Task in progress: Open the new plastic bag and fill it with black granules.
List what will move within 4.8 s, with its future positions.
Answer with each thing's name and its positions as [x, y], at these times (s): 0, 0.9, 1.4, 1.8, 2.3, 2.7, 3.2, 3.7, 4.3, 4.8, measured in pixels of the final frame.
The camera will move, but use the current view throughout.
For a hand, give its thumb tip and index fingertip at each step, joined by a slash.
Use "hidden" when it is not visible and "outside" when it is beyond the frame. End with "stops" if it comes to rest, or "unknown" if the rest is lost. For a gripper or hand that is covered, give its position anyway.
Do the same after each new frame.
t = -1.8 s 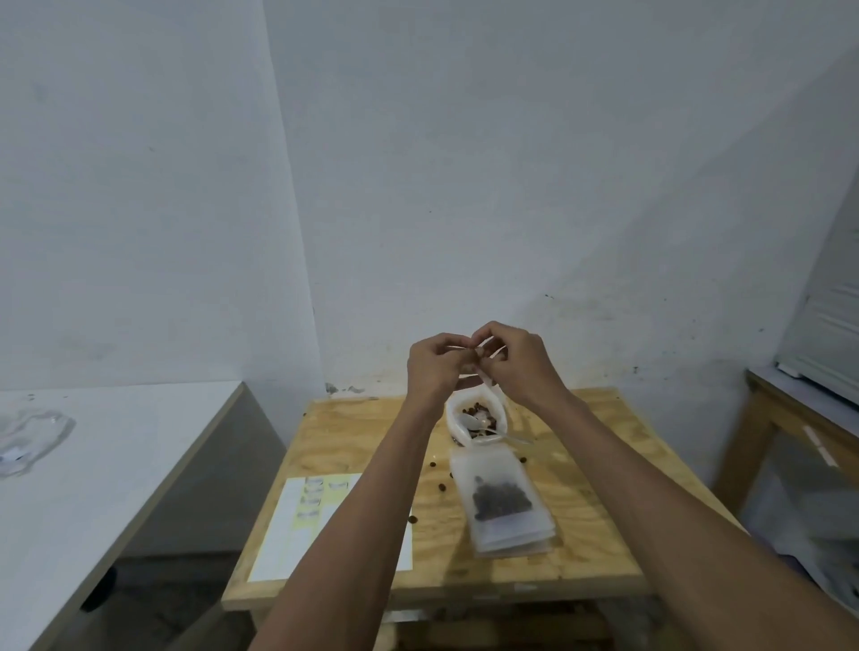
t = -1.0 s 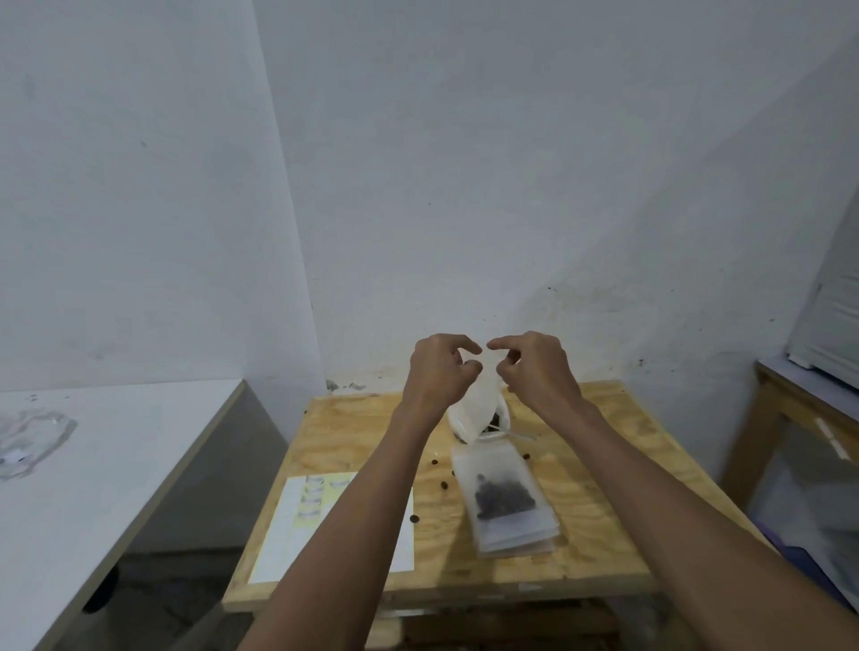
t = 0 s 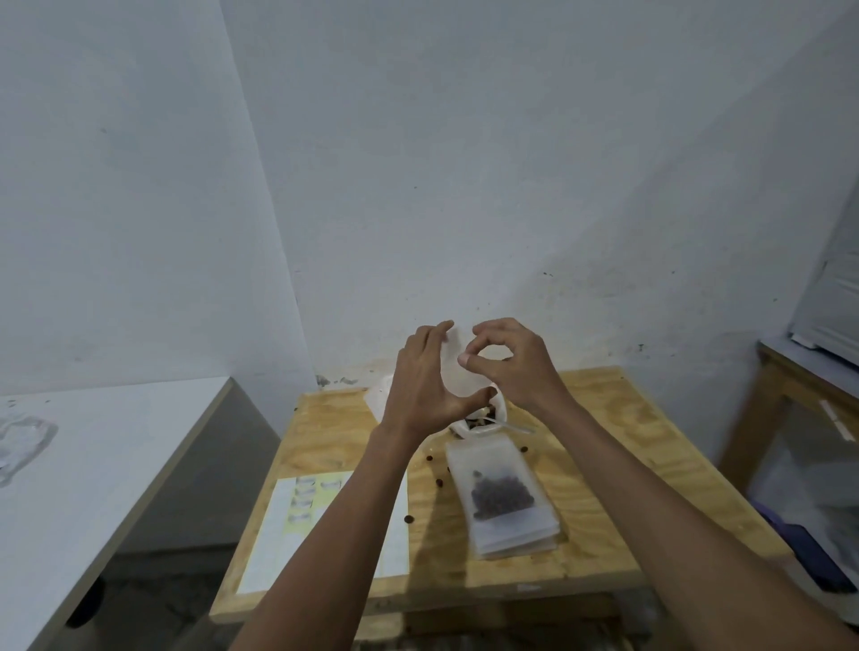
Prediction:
translucent zip pouch: [454, 372] [442, 427] [462, 411] [473, 392] [467, 395] [462, 406] [455, 393] [457, 424] [466, 407] [458, 395]
metal spoon: [510, 427] [488, 412] [501, 401] [505, 413] [500, 420] [505, 397] [502, 384] [505, 404] [497, 410] [505, 386]
left hand: [494, 390]/[452, 326] [476, 385]/[452, 363] [495, 416]/[467, 371] [510, 395]/[481, 349] [500, 385]/[470, 349] [491, 418]/[464, 364] [489, 409]/[456, 359] [494, 397]/[465, 364] [499, 376]/[474, 351] [485, 413]/[457, 363]
right hand: [463, 358]/[469, 358] [498, 411]/[494, 409] [524, 402]/[510, 396] [512, 408]/[507, 410] [509, 421]/[505, 421] [515, 397]/[523, 412] [519, 380]/[515, 383] [525, 405]/[513, 400] [514, 417]/[503, 412] [521, 387]/[533, 392]

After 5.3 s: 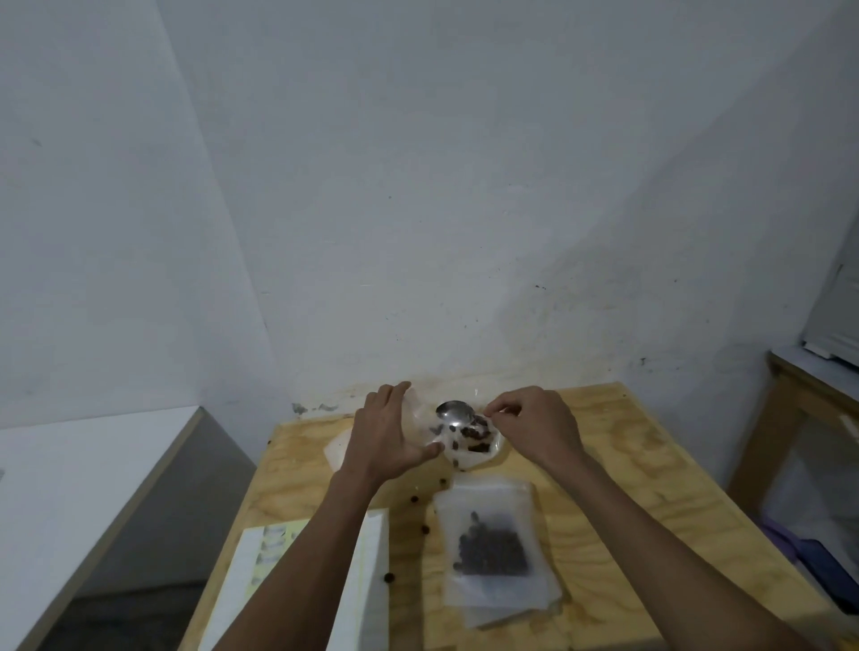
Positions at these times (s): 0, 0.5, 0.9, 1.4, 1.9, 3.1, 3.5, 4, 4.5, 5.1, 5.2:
translucent zip pouch: [413, 424] [433, 470] [459, 447] [461, 441] [455, 433] [478, 425] [478, 423] [468, 423] [447, 463] [459, 442] [462, 445]
metal spoon: [474, 415] [499, 431] [509, 443] [509, 435] [508, 428] [512, 432] [518, 434] [515, 429] [499, 417] [520, 415] [522, 416]
left hand: [445, 442]/[408, 384] [477, 436]/[447, 390] [497, 406]/[469, 378] [508, 415]/[477, 371] [481, 457]/[454, 395] [506, 381]/[493, 374] [513, 383]/[498, 368] [492, 445]/[474, 390] [493, 450]/[464, 392] [512, 419]/[488, 394] [514, 423]/[490, 398]
right hand: [497, 413]/[485, 412] [528, 435]/[513, 430] [524, 447]/[513, 439] [506, 449]/[507, 457] [523, 431]/[533, 445] [526, 442]/[519, 436] [521, 433]/[514, 444] [528, 434]/[526, 442] [519, 410]/[512, 421] [536, 421]/[529, 417] [539, 423]/[531, 421]

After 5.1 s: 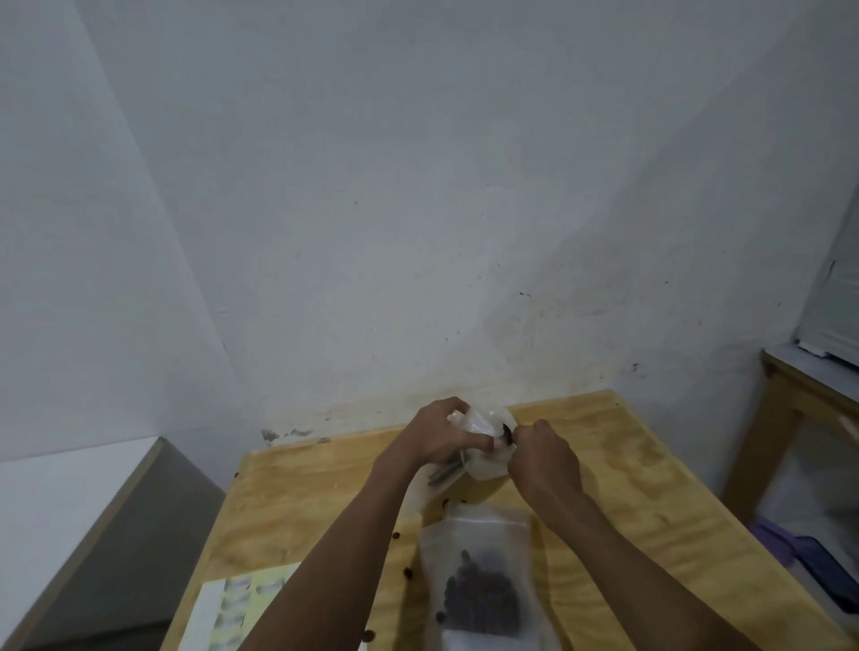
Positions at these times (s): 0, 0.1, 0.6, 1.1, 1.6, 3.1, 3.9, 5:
translucent zip pouch: [443, 470] [447, 471] [445, 477] [469, 435] [449, 461] [451, 460] [441, 470] [435, 479]
metal spoon: [509, 435] [511, 436] [510, 440] [508, 446] [504, 448] [510, 459] [506, 449] [514, 461]
left hand: [500, 443]/[473, 412] [502, 447]/[476, 417] [495, 462]/[469, 418] [503, 452]/[477, 404] [489, 459]/[457, 413] [500, 425]/[480, 421] [481, 465]/[457, 423] [479, 443]/[460, 433]
right hand: [526, 442]/[518, 437] [529, 444]/[520, 440] [537, 452]/[522, 446] [521, 447]/[508, 446] [523, 445]/[517, 458] [525, 460]/[514, 464] [518, 448]/[512, 455] [539, 456]/[533, 459]

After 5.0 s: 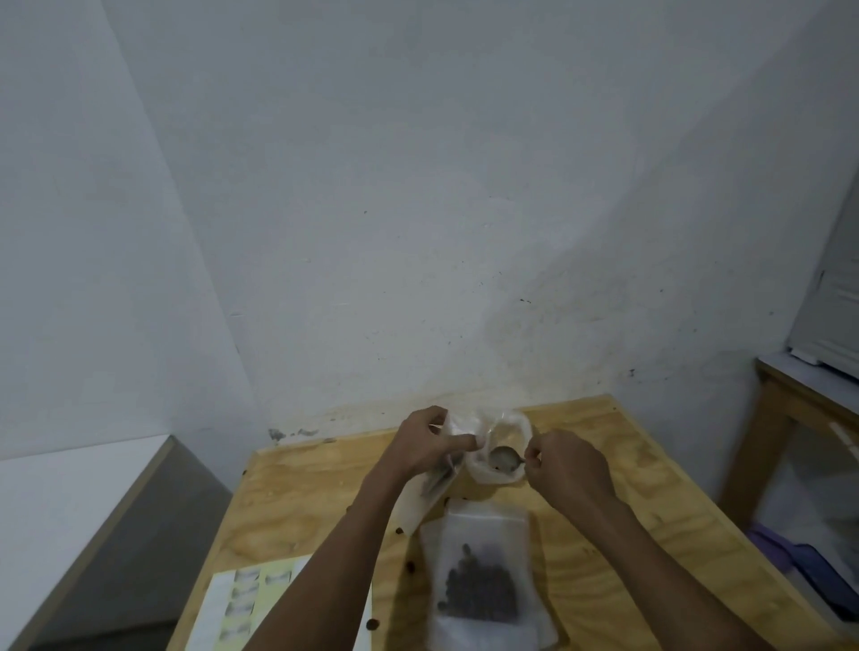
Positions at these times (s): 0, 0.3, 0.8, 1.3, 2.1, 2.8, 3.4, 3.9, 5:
translucent zip pouch: [438, 477] [457, 474] [459, 451] [429, 469] [411, 493] [429, 463] [433, 445] [423, 473] [422, 477]
metal spoon: [514, 460] [519, 460] [515, 469] [500, 461] [474, 433] [492, 433] [500, 459] [486, 449] [482, 463]
left hand: [480, 442]/[462, 433] [503, 443]/[473, 451] [506, 417]/[489, 422] [479, 446]/[455, 412] [459, 462]/[432, 420] [467, 430]/[446, 434] [462, 417]/[442, 420] [467, 448]/[445, 454] [463, 455]/[455, 448]
right hand: [538, 455]/[532, 459] [540, 460]/[533, 460] [523, 465]/[521, 479] [514, 466]/[536, 476] [500, 426]/[490, 435] [516, 438]/[508, 435] [511, 455]/[499, 454] [505, 451]/[491, 441] [498, 461]/[487, 455]

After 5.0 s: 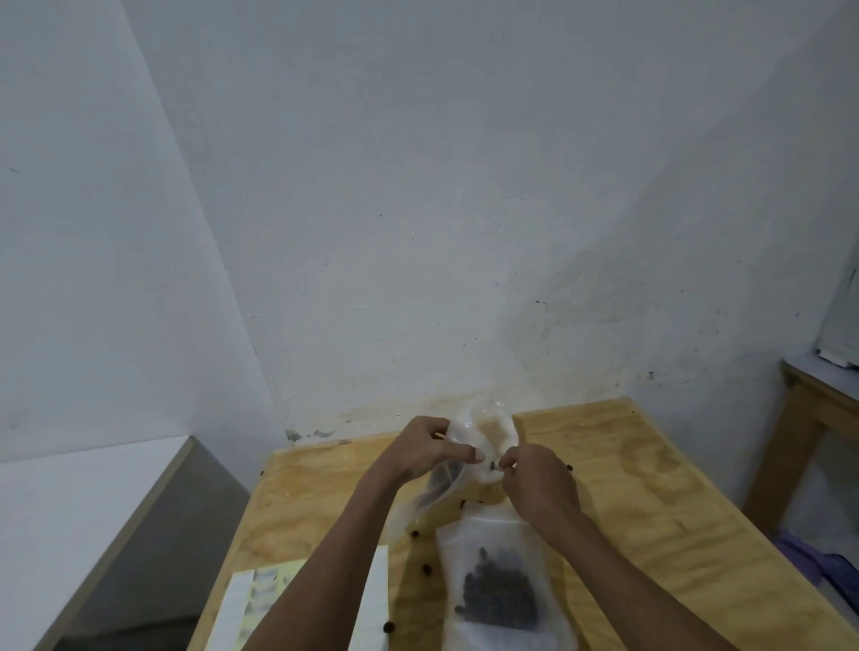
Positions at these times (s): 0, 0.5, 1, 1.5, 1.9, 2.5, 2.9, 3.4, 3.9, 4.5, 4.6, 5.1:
translucent zip pouch: [438, 479] [429, 487] [414, 502] [414, 502] [423, 497] [438, 470] [417, 473] [410, 506] [409, 498] [399, 482] [402, 483] [428, 465]
metal spoon: [498, 466] [503, 465] [493, 435] [491, 424] [492, 453] [496, 462] [489, 458] [494, 440] [481, 418] [526, 443] [529, 446] [526, 470]
left hand: [480, 458]/[471, 451] [481, 473]/[462, 430] [463, 482]/[447, 446] [466, 480]/[443, 440] [471, 470]/[451, 429] [487, 442]/[472, 434] [454, 453]/[447, 445] [453, 485]/[438, 440] [454, 462]/[425, 425] [426, 432]/[400, 408] [431, 435]/[403, 407] [453, 426]/[407, 390]
right hand: [514, 464]/[503, 458] [515, 468]/[508, 468] [520, 439]/[535, 443] [517, 423]/[508, 435] [512, 450]/[504, 455] [502, 465]/[495, 470] [514, 461]/[505, 474] [516, 443]/[529, 449] [508, 414]/[494, 423] [544, 441]/[538, 446] [547, 446]/[539, 450] [497, 426]/[498, 431]

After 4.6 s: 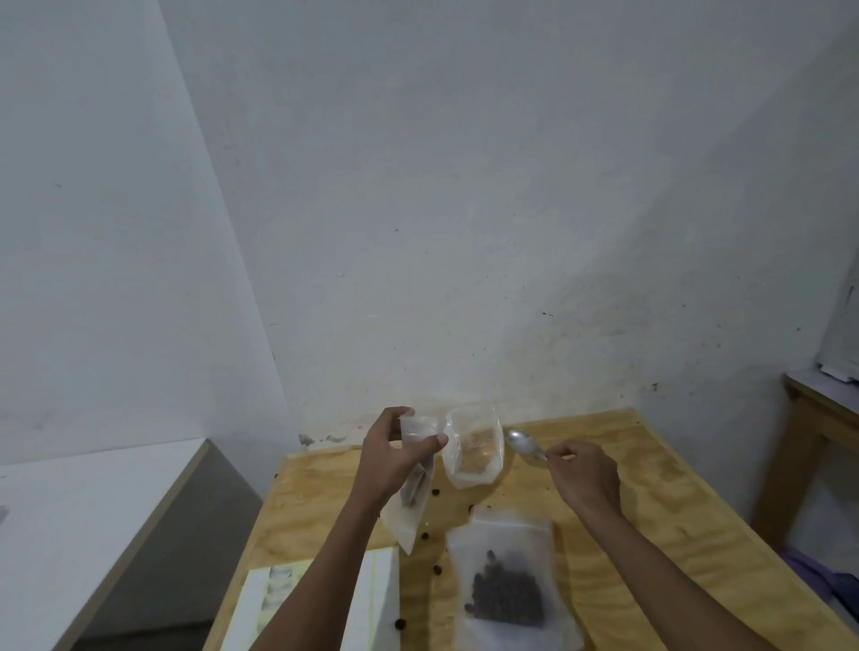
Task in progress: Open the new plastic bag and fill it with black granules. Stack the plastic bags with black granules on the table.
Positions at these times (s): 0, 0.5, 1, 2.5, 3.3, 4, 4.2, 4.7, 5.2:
translucent zip pouch: [413, 485] [438, 467] [450, 457] [438, 475] [404, 511] [399, 514] [404, 511] [424, 501] [426, 515]
metal spoon: [536, 451] [534, 475] [532, 510] stops
small white label sticker: hidden [268, 625] hidden hidden hidden [315, 502] [359, 494] [392, 486] [394, 492]
left hand: [442, 438]/[414, 412] [464, 430]/[419, 396] [452, 407]/[410, 364] [396, 406]/[408, 386] [267, 566]/[250, 548] [332, 481]/[306, 463] [378, 469]/[347, 450] [401, 457]/[391, 450] [401, 471]/[405, 448]
right hand: [553, 453]/[546, 456] [505, 431]/[506, 437] [478, 396]/[485, 394] [447, 417]/[436, 385] [408, 454]/[396, 430] [405, 456]/[398, 434] [404, 448]/[405, 424] [416, 456]/[414, 424] [414, 456]/[404, 443]

